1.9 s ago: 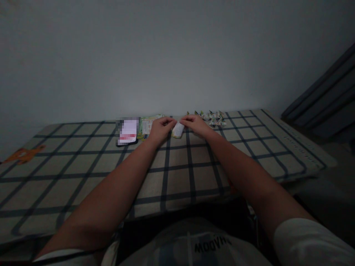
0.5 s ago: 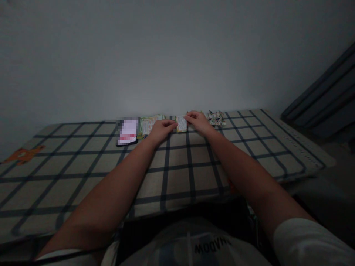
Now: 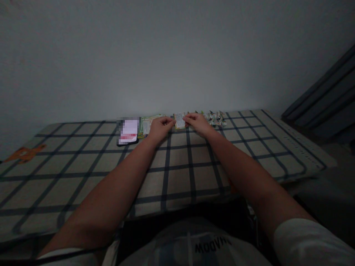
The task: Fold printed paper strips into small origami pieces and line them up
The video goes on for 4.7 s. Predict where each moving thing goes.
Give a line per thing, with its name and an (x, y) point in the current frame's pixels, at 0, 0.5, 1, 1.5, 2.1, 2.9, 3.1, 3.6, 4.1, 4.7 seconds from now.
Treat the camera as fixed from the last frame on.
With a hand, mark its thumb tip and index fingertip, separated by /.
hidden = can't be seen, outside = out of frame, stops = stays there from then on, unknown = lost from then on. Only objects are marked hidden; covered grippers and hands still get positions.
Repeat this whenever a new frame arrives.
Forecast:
right hand: (182, 118)/(184, 121) (181, 120)/(182, 123) (181, 119)/(182, 124) (180, 123)/(182, 127) (183, 120)/(182, 120) (182, 119)/(181, 121) (181, 120)/(184, 124) (183, 118)/(182, 120) (178, 127)/(180, 124) (179, 124)/(180, 125)

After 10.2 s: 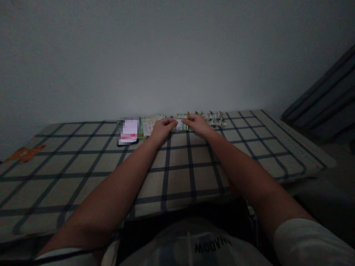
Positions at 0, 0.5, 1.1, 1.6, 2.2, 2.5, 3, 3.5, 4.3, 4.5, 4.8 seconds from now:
left hand: (178, 123)/(177, 123) (177, 122)/(177, 124) (177, 122)/(176, 124) (176, 121)/(175, 124) (177, 121)/(176, 123) (176, 120)/(177, 121) (177, 119)/(177, 121) (176, 119)/(176, 120) (176, 119)/(177, 119) (168, 114)/(174, 116) (175, 119)/(177, 117)
right hand: (180, 120)/(182, 122) (179, 122)/(181, 125) (181, 119)/(189, 126) (178, 123)/(181, 124) (177, 124)/(178, 127) (176, 126)/(178, 127) (176, 122)/(178, 126) (176, 125)/(179, 127) (180, 123)/(178, 121) (184, 125)/(177, 121) (185, 125)/(178, 122)

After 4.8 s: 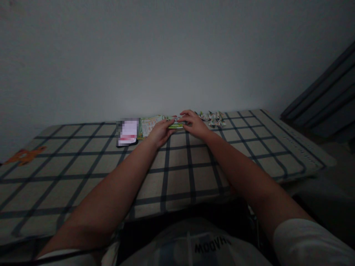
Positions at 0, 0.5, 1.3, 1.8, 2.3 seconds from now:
right hand: (184, 125)/(177, 123) (179, 127)/(175, 122) (180, 121)/(180, 124) (181, 117)/(179, 115) (180, 119)/(181, 120)

